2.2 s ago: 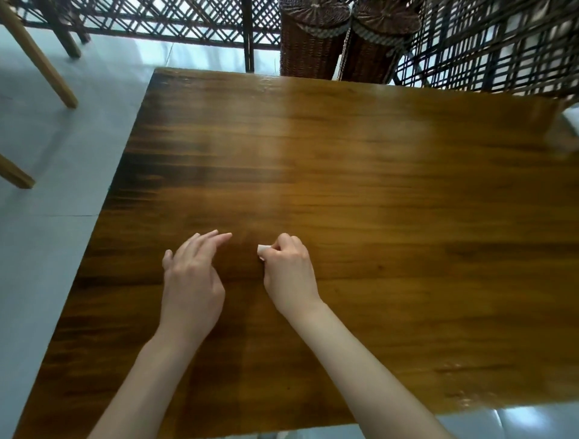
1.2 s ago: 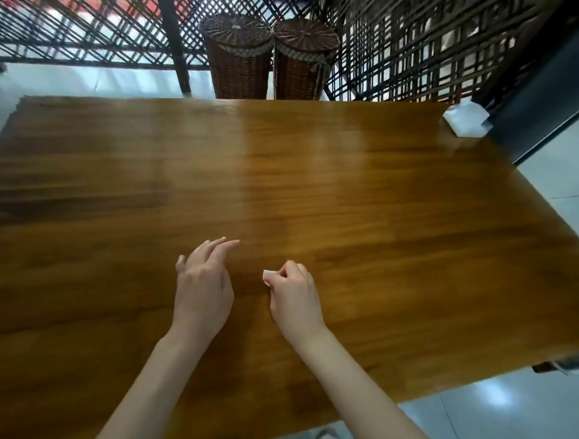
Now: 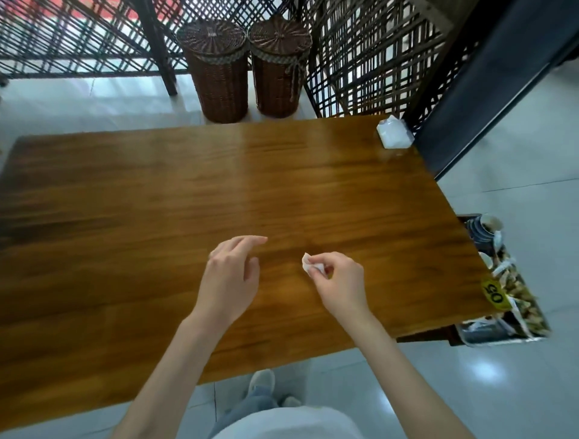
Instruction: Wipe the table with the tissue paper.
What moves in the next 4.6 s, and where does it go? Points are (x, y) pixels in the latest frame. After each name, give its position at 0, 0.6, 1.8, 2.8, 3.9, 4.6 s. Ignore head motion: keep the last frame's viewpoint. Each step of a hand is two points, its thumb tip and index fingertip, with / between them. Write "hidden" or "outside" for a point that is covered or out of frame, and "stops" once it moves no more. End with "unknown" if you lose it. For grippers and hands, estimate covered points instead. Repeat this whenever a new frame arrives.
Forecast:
small crumpled white tissue: (311, 264) (277, 212) (238, 145) (313, 240) outside outside
left hand: (252, 255)/(264, 235) (240, 218)/(241, 200) (225, 204)/(221, 190) (251, 249)/(258, 227) (561, 341)/(570, 325) (574, 254)/(576, 241)
right hand: (306, 262)/(306, 257) (280, 211)/(277, 206) (245, 141)/(245, 149) (311, 239)/(312, 232) outside outside

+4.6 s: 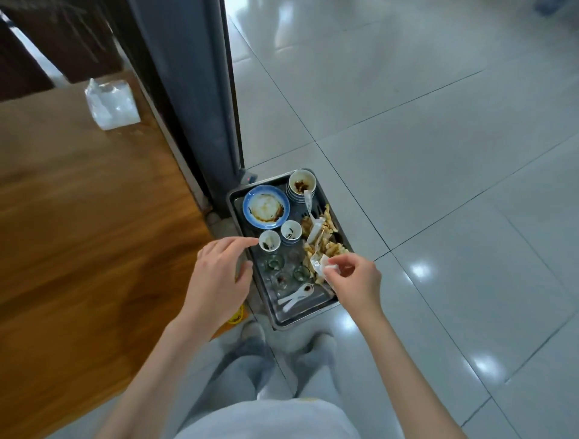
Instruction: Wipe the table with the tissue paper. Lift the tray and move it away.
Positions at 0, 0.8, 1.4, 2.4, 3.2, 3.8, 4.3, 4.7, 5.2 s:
small crumpled white tissue: (324, 265) (348, 264) (348, 278) hidden hidden hidden hidden hidden hidden
white tissue pack in clear plastic: (112, 104) (112, 104) (112, 104) (112, 104) (112, 104) (112, 104) (103, 119) (129, 158) (264, 215)
left hand: (249, 261)/(256, 239) (299, 265)/(298, 245) (293, 285)/(288, 264) (246, 278)/(238, 256) (72, 228)/(66, 207) (93, 207)/(71, 195) (90, 204)/(69, 194) (86, 207)/(69, 194) (210, 248)/(204, 228)
right hand: (325, 264)/(326, 263) (346, 266)/(345, 264) (347, 277)/(348, 275) (306, 238)/(302, 236) (131, 161)/(133, 157) (126, 133)/(128, 107) (116, 127)/(123, 111) (146, 166)/(151, 152) (280, 226)/(284, 214)

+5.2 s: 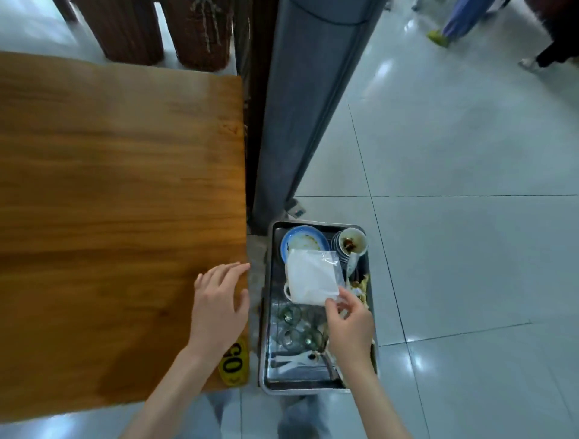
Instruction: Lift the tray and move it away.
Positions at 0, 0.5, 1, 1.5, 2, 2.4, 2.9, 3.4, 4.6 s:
white tissue pack in clear plastic: (314, 276) (363, 324) (360, 335) (327, 252) (310, 250) stops
left hand: (245, 289)/(248, 265) (296, 351)/(294, 326) (302, 363)/(298, 339) (302, 315)/(301, 295) (299, 284)/(298, 267) (296, 298)/(294, 281) (305, 340)/(296, 324) (336, 369)/(321, 360) (323, 356)/(305, 371)
right hand: (328, 297)/(335, 284) (383, 339)/(382, 325) (380, 350)/(379, 339) (345, 263)/(344, 256) (321, 263)/(324, 249) (352, 267)/(350, 256) (358, 271)/(350, 262) (350, 259)/(342, 254) (322, 236)/(310, 224)

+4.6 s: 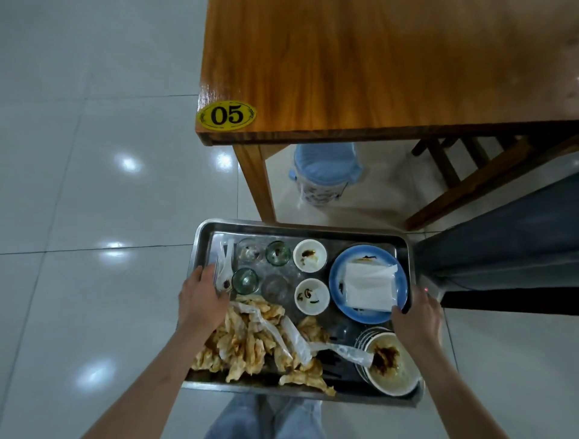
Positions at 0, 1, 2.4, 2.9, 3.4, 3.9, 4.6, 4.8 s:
metal tray of dirty dishes: (302, 310) (302, 310) (299, 308) (297, 308) (298, 312) (297, 323) (309, 368) (313, 402)
left hand: (225, 291)/(213, 265) (227, 296)/(208, 268) (199, 299)/(190, 275) (201, 296)/(192, 274) (204, 305)/(187, 288) (196, 310)/(179, 293) (160, 324)/(150, 299) (150, 336)/(143, 307)
right hand: (395, 308)/(413, 290) (393, 311)/(422, 288) (415, 316)/(418, 294) (411, 316)/(417, 302) (412, 318)/(414, 305) (419, 331)/(419, 326) (496, 417)/(497, 408) outside

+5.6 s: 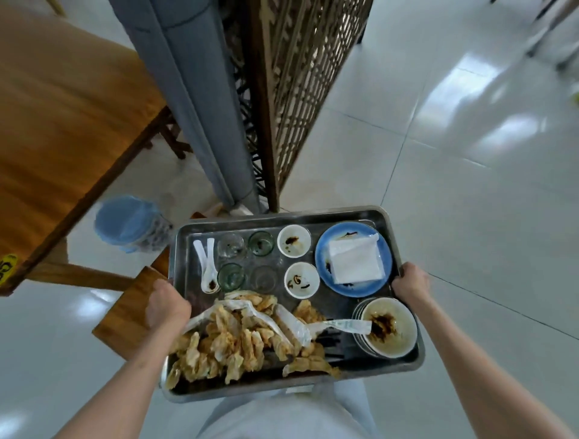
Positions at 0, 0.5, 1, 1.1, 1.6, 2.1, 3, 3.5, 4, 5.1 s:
metal tray of dirty dishes: (289, 301) (401, 250) (460, 176) (466, 157) (500, 81) (525, 16) outside outside outside outside
left hand: (184, 300)/(168, 291) (307, 235)/(293, 224) (373, 148)/(363, 139) (384, 129)/(375, 120) (432, 52)/(424, 45) outside outside outside outside outside
right hand: (399, 280)/(400, 276) (509, 249)/(509, 245) (557, 193)/(559, 191) (563, 177)/(565, 177) outside outside outside outside outside outside

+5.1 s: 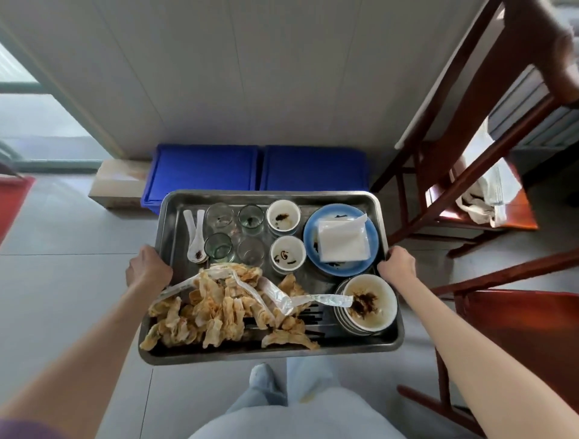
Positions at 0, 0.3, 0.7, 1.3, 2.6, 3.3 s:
metal tray of dirty dishes: (271, 274) (297, 209) (315, 163) (318, 151) (314, 179) (313, 180)
left hand: (160, 270)/(153, 261) (204, 206)/(196, 201) (235, 160)/(230, 156) (256, 145)/(252, 140) (267, 174)/(264, 170) (266, 175)/(263, 171)
right hand: (383, 264)/(387, 261) (392, 199)/(394, 196) (399, 158)/(401, 156) (387, 152)/(388, 152) (365, 183)/(365, 182) (365, 183)/(365, 182)

